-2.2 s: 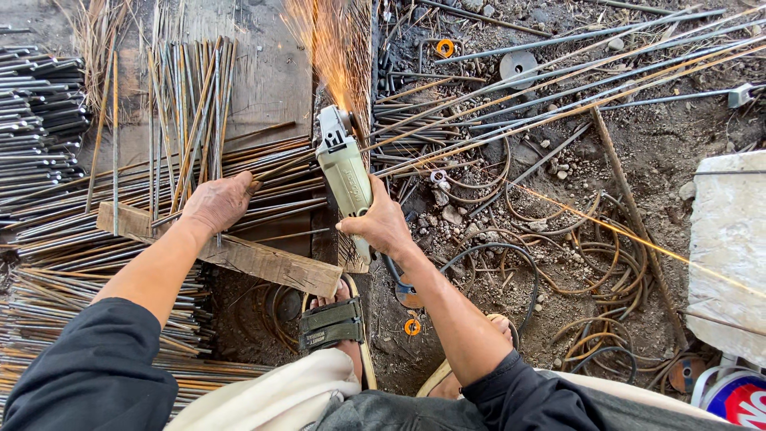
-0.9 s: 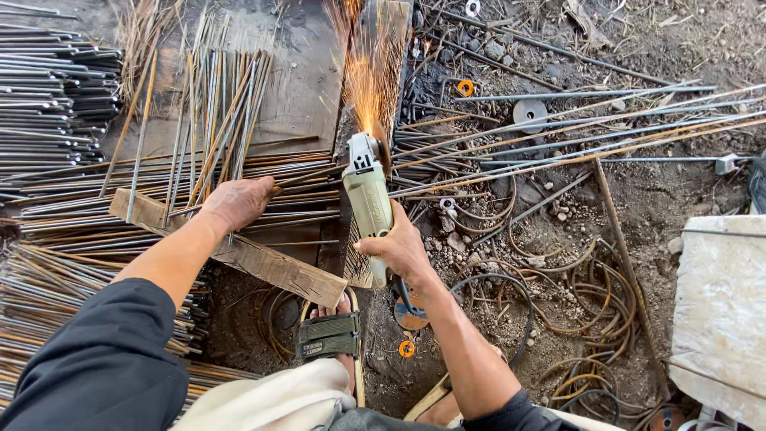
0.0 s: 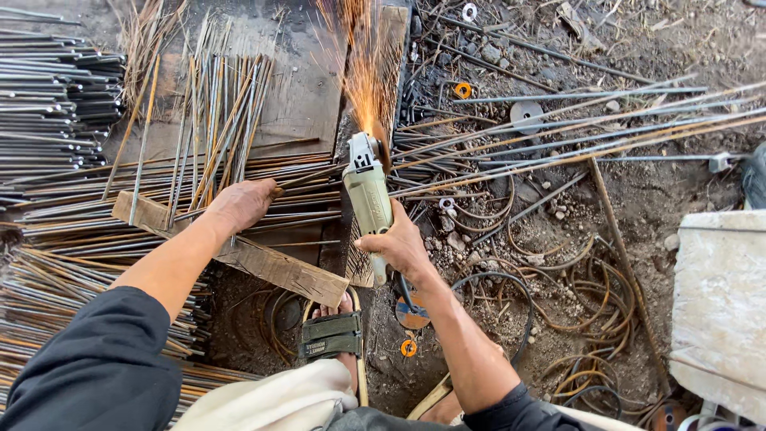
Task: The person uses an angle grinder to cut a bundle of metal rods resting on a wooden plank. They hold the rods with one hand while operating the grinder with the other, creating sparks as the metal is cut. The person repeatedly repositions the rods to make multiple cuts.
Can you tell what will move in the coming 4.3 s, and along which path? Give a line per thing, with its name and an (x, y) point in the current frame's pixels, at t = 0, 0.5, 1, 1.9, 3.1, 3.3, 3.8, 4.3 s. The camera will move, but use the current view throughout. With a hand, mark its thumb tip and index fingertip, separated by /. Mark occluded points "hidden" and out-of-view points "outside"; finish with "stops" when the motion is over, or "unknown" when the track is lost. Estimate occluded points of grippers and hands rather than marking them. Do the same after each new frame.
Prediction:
right hand: (353, 243)/(379, 200) (364, 240)/(389, 196) (370, 245)/(391, 201) (361, 247)/(389, 200) (367, 244)/(390, 196) (367, 242)/(388, 195) (360, 243)/(385, 196) (358, 241)/(384, 195)

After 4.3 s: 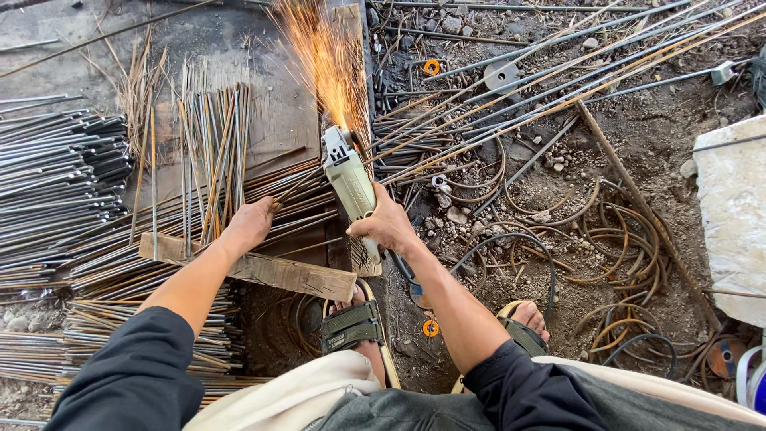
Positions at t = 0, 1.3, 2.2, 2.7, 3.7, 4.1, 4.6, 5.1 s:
angle grinder: (351, 184) (353, 186) (353, 187) (353, 184) (367, 170) (367, 170) (598, 28) (759, 164)
bunch of thin steel rods: (297, 187) (296, 188) (300, 189) (299, 189) (211, 169) (223, 159) hidden hidden
bunch of rusty steel rods: hidden hidden hidden hidden (449, 57) (449, 57) (449, 57) (472, 70)
left hand: (273, 212)/(272, 214) (274, 211)/(270, 217) (282, 210)/(276, 216) (283, 209)/(277, 216) (221, 175)/(220, 186) (229, 179)/(225, 185) (335, 67)/(338, 76) (436, 117)/(434, 120)
right hand: (346, 232)/(366, 185) (350, 233)/(368, 186) (350, 232)/(368, 185) (350, 230)/(368, 184) (345, 219)/(374, 170) (355, 213)/(380, 169) (578, 102)/(552, 53) outside/(694, 195)

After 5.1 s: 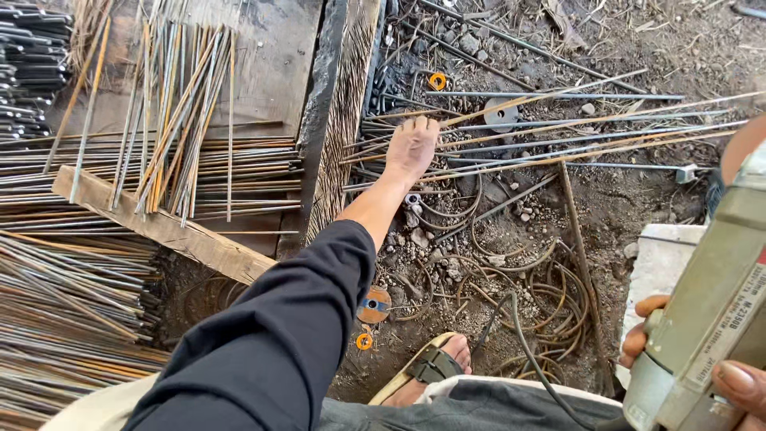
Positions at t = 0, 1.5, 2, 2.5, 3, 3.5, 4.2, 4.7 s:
angle grinder: (712, 299) (486, 211) (316, 189) (326, 194) stops
bunch of rusty steel rods: (485, 113) (294, 148) (252, 176) (269, 180) (271, 181) (272, 181) stops
left hand: (431, 134)/(428, 137) (221, 170)/(220, 174) (241, 173)/(224, 182) (242, 176)/(225, 184) (243, 178)/(225, 188) (243, 179)/(227, 190) (247, 183)/(233, 194) (248, 183)/(232, 195)
right hand: (719, 355)/(647, 304) (464, 286)/(478, 221) (293, 245)/(336, 193) (304, 245)/(345, 198) (309, 241)/(347, 194) (310, 245)/(344, 198) (320, 241)/(347, 197) (320, 245)/(348, 200)

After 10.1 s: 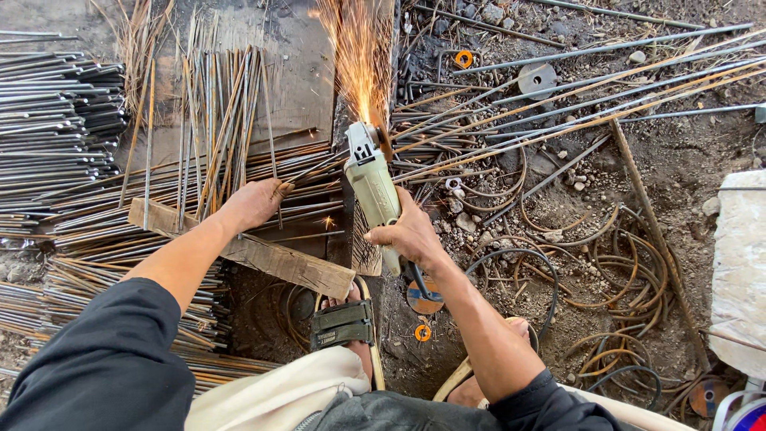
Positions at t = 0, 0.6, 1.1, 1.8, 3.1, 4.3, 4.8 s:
angle grinder: (373, 188) (372, 184) (369, 180) (370, 183) (367, 181) (379, 188) (724, 88)
bunch of rusty steel rods: (312, 172) (310, 172) (309, 170) (310, 172) (311, 166) (302, 170) (245, 121)
left hand: (289, 184)/(280, 199) (287, 184)/(282, 197) (289, 183)/(282, 198) (290, 185)/(281, 200) (287, 180)/(279, 194) (288, 181)/(284, 192) (244, 129)/(248, 144)
right hand: (365, 239)/(386, 188) (362, 232)/(385, 184) (362, 228)/(384, 181) (363, 232)/(385, 184) (359, 229)/(382, 181) (366, 234)/(388, 186) (697, 205)/(642, 132)

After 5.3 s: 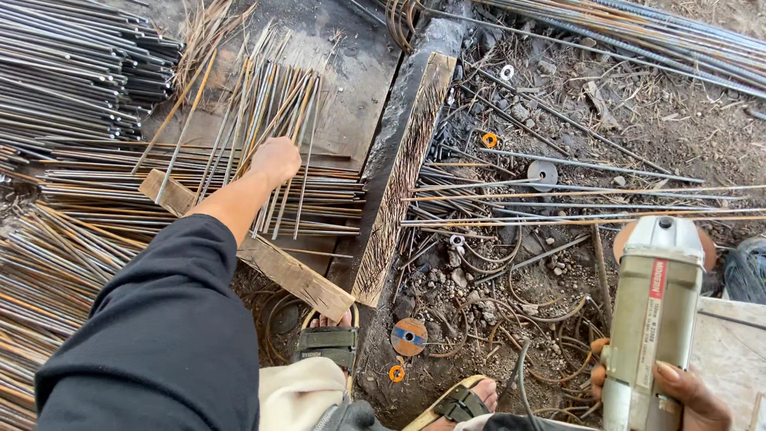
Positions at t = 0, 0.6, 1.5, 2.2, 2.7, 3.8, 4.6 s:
angle grinder: (652, 323) (682, 332) (714, 342) (702, 331) (678, 328) (667, 314) (452, 244)
bunch of rusty steel rods: (574, 194) (492, 136) (511, 190) (591, 168) (549, 190) (519, 185) (358, 199)
left hand: (288, 155)/(283, 157) (428, 140)/(421, 148) (457, 191)/(446, 181) (499, 161)/(496, 170) (499, 209)/(489, 201) (427, 185)/(429, 194) (308, 203)/(285, 216)
right hand: (665, 372)/(602, 347) (699, 376)/(638, 329) (736, 385)/(671, 338) (722, 373)/(654, 334) (700, 370)/(640, 327) (682, 352)/(628, 312) (437, 285)/(458, 249)

